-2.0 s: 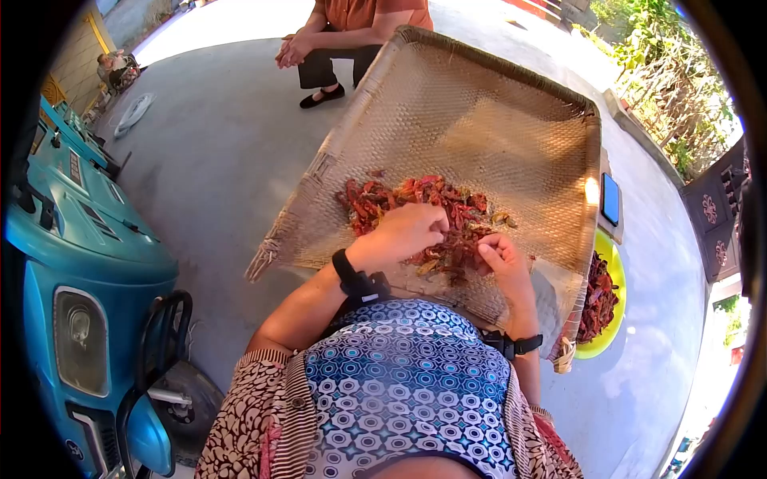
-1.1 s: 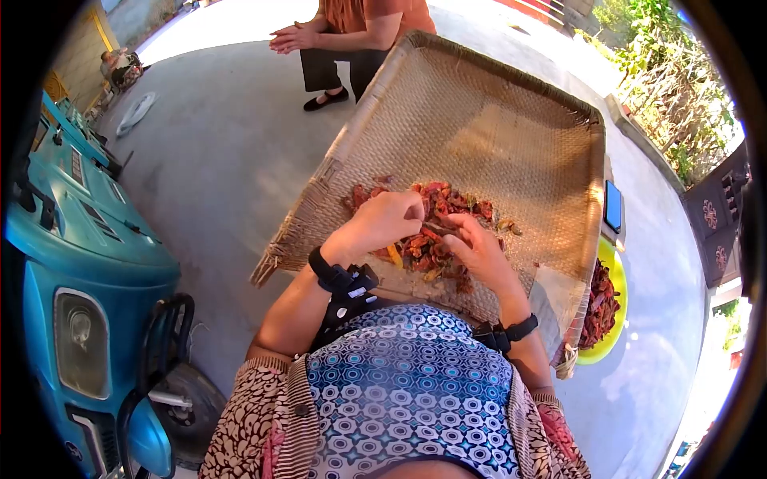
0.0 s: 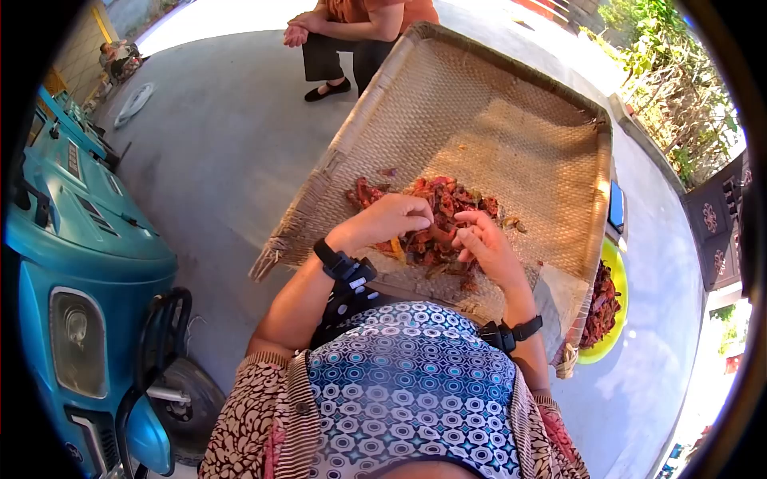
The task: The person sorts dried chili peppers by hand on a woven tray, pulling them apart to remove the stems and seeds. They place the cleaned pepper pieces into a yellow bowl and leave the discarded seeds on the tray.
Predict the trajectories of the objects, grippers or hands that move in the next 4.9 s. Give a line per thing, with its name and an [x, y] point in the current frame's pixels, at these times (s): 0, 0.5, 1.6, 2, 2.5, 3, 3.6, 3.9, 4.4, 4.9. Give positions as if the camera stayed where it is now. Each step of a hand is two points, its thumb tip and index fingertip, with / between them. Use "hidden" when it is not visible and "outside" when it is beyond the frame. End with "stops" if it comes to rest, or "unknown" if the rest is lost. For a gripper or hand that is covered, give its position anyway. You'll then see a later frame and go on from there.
reddish-brown dried chili: [441, 232] [505, 225] hidden hidden hidden hidden hidden hidden hidden hidden
dark brown dried chili: hidden hidden [452, 227] [518, 231] hidden hidden hidden hidden hidden hidden
orange-red dried chili: hidden hidden hidden hidden [457, 228] [487, 228] hidden hidden hidden hidden
left hand: [428, 224]/[428, 224] [391, 192]/[395, 185] [441, 232]/[439, 220] [439, 234]/[438, 219] [442, 231]/[439, 221] [445, 239]/[442, 225] [456, 240]/[453, 234] [441, 240]/[441, 228] [446, 238]/[446, 230] [436, 217]/[447, 204]
right hand: [461, 231]/[456, 224] [501, 228]/[498, 229] [466, 235]/[466, 228] [529, 234]/[525, 230] [518, 242]/[515, 235] [514, 241]/[509, 237] [497, 241]/[494, 232] [512, 238]/[508, 234] [515, 244]/[510, 234] [562, 245]/[553, 240]

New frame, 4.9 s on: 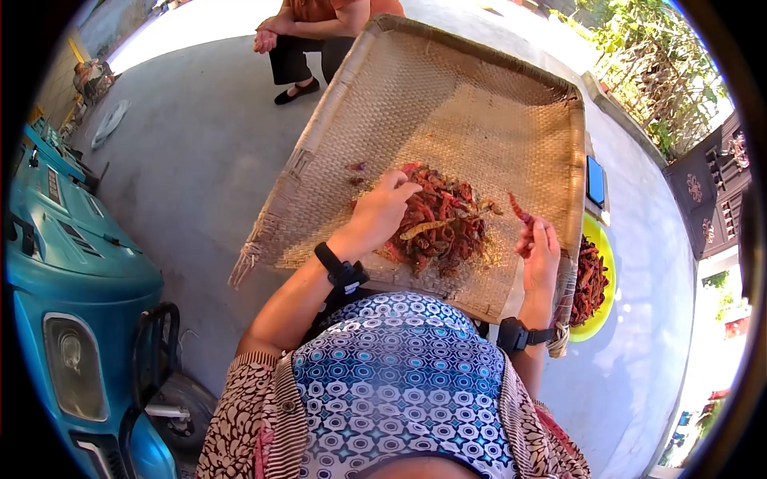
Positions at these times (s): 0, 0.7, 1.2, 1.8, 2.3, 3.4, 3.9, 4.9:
slim bright red dried chili: hidden [437, 210] [550, 198] hidden hidden hidden hidden hidden
thin reddish-brown dried chili: hidden hidden hidden [432, 219] [537, 206] hidden hidden hidden
left hand: [407, 206]/[417, 192] [420, 203]/[419, 197] [396, 207]/[399, 201] [417, 216]/[419, 207] [408, 194]/[419, 189] [404, 209]/[408, 199] [415, 219]/[416, 212] [423, 215]/[419, 213]
right hand: [540, 223]/[531, 219] [446, 226]/[449, 212] [544, 215]/[529, 213] [450, 225]/[451, 208] [550, 221]/[543, 215] [574, 233]/[563, 223] [440, 231]/[444, 224] [515, 221]/[508, 212]

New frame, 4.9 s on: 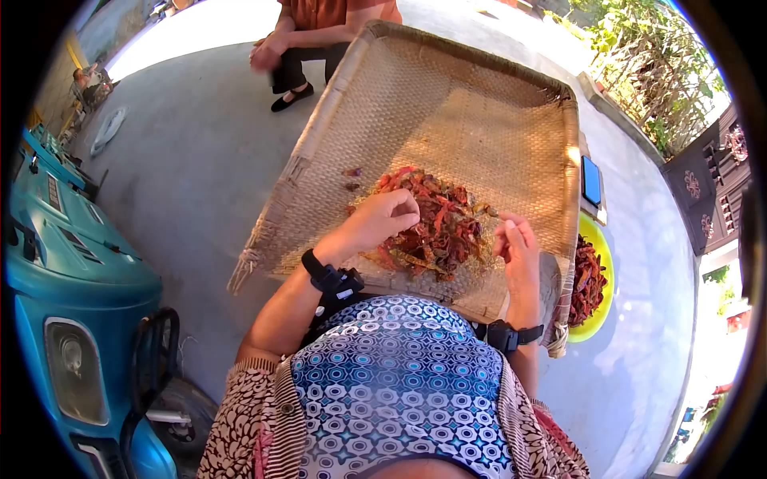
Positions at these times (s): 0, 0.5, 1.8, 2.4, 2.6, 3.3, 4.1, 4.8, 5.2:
long yellow dried chili: [416, 261] hidden hidden [455, 246] [441, 222] [443, 231] hidden hidden hidden
curved red dried chili: hidden hidden hidden hidden hidden hidden [435, 244] [542, 220] hidden
left hand: [418, 219]/[414, 217] [405, 240]/[414, 234] [413, 259]/[418, 249] [434, 242]/[432, 239] [430, 227]/[429, 221] [431, 232]/[425, 228] [412, 250]/[412, 240] [412, 231]/[420, 224] [431, 244]/[437, 233]
right hand: [510, 222]/[502, 214] [500, 222]/[489, 228] [584, 250]/[574, 242] [462, 248]/[458, 254] [539, 240]/[528, 242] [452, 250]/[450, 256] [454, 245]/[449, 240] [564, 242]/[553, 239] [512, 238]/[497, 235]

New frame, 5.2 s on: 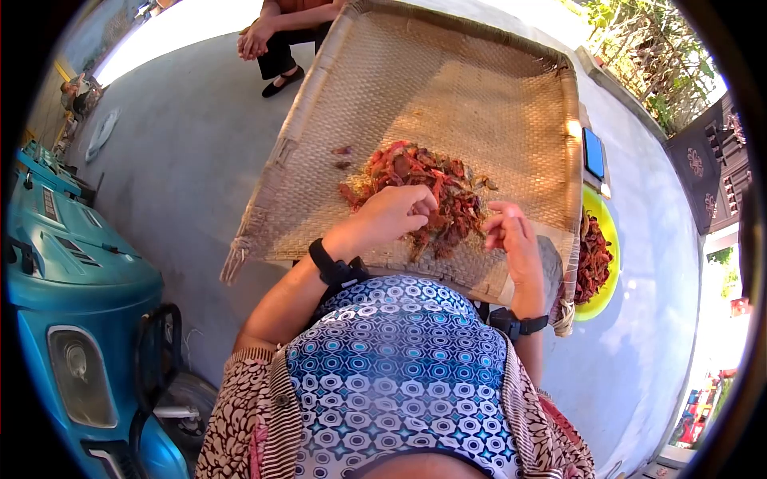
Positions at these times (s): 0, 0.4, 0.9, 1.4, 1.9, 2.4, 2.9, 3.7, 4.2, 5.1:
left hand: [426, 220]/[432, 208] [410, 219]/[415, 208] [425, 217]/[422, 210] [419, 253]/[423, 235] [415, 229]/[417, 220] [429, 212]/[427, 202] [427, 214]/[427, 208] [371, 172]/[360, 164] [411, 182]/[405, 176] [411, 229]/[408, 218]
right hand: [512, 212]/[496, 209] [510, 209]/[504, 205] [484, 217]/[475, 212] [542, 210]/[535, 206] [482, 219]/[476, 210] [453, 232]/[453, 238] [530, 212]/[523, 203] [585, 214]/[578, 201] [483, 206]/[476, 200] [571, 216]/[564, 202]

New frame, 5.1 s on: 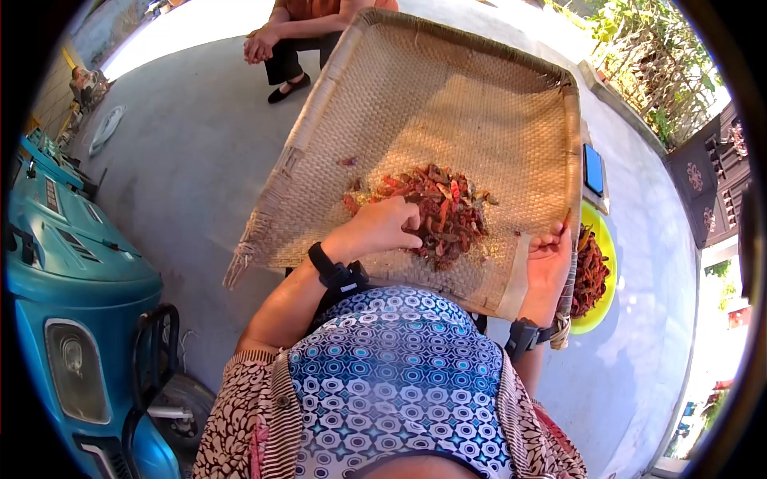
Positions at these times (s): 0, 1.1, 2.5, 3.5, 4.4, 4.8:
broad red dried chili: hidden hidden hidden hidden [439, 224] [475, 227]
left hand: [413, 241]/[410, 231] [362, 212]/[357, 204] [384, 201]/[382, 197] [378, 189]/[389, 179] [428, 230]/[431, 213] [419, 195]/[419, 192]
right hand: [570, 232]/[563, 218] [593, 238]/[582, 227] [562, 230]/[560, 224] [569, 233]/[561, 225] [449, 228]/[447, 225] [492, 226]/[485, 225]

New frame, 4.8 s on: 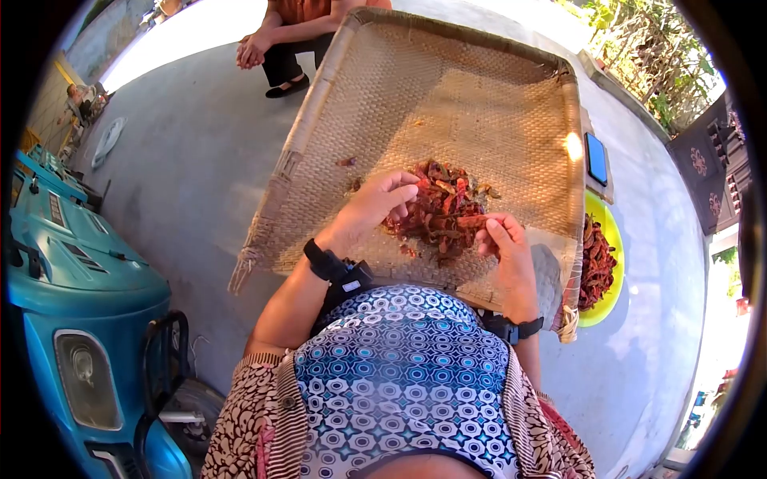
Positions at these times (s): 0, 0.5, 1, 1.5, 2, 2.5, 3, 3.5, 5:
dark red dried chili: hidden hidden [450, 235] [590, 232] hidden hidden hidden hidden hidden
dark red dried chili: hidden hidden hidden hidden hidden hidden [432, 217] [579, 212] hidden
left hand: [417, 192]/[418, 189] [435, 223]/[431, 219] [440, 241]/[438, 232] [382, 205]/[381, 195] [414, 209]/[413, 203] [388, 221]/[394, 212] [418, 219]/[417, 214] [392, 218]/[396, 207] [418, 204]/[416, 203]
right hand: [493, 220]/[487, 220] [507, 215]/[496, 212] [445, 245]/[444, 242] [594, 231]/[588, 223] [452, 210]/[450, 203] [583, 217]/[571, 207] [448, 220]/[443, 213] [583, 221]/[575, 212] [519, 210]/[512, 199]

